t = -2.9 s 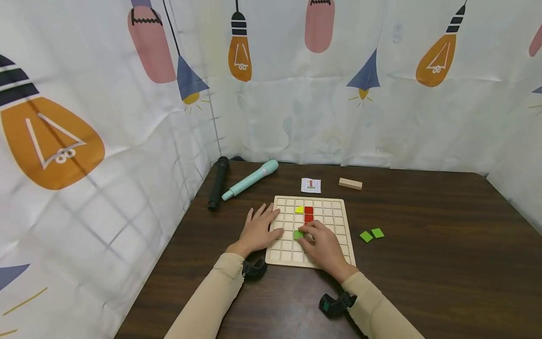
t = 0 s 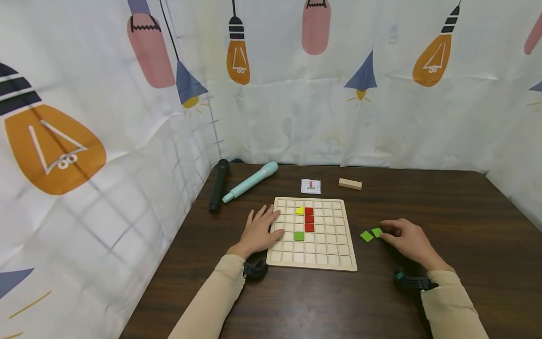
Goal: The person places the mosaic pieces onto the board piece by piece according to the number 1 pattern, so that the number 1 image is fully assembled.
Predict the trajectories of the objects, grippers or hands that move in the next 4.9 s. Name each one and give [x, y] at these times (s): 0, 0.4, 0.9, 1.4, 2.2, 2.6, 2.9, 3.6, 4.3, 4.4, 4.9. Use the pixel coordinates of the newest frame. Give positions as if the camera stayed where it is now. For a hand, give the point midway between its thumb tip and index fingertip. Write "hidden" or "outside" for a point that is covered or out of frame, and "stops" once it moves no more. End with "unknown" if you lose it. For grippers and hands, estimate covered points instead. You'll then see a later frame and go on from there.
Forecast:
green square mosaic tile: [378, 233] [378, 233] [378, 231] [371, 227] [343, 230] [329, 233] [322, 234] [313, 236] stops
right hand: [376, 232] [373, 236] [373, 236] [367, 230] [336, 232] [322, 236] [314, 238] [305, 240] stops

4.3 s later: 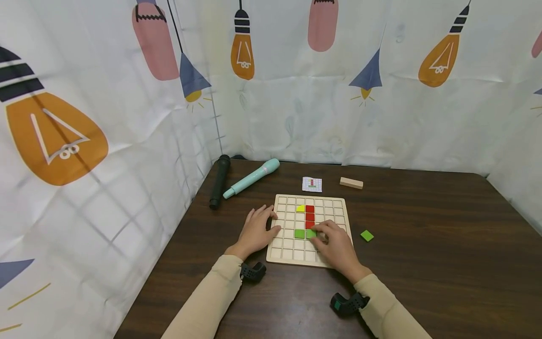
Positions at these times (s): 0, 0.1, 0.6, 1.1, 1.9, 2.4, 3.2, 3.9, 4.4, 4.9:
right hand: [303, 237] [303, 237] [303, 238] [308, 234] [334, 226] [359, 224] [367, 230] [361, 239] [361, 239] [353, 235]

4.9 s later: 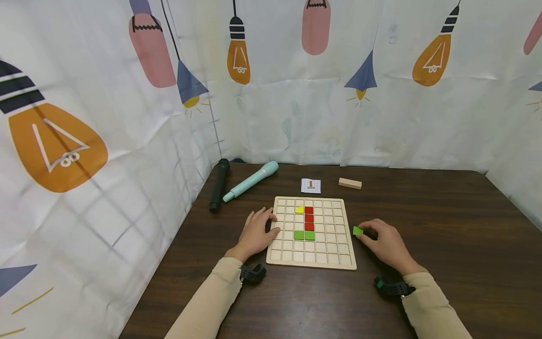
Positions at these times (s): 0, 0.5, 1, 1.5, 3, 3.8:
green square mosaic tile: [357, 231] [347, 232] [333, 234] [328, 235] [321, 236] [321, 236]
right hand: [352, 235] [339, 236] [325, 238] [321, 238] [313, 239] [320, 233]

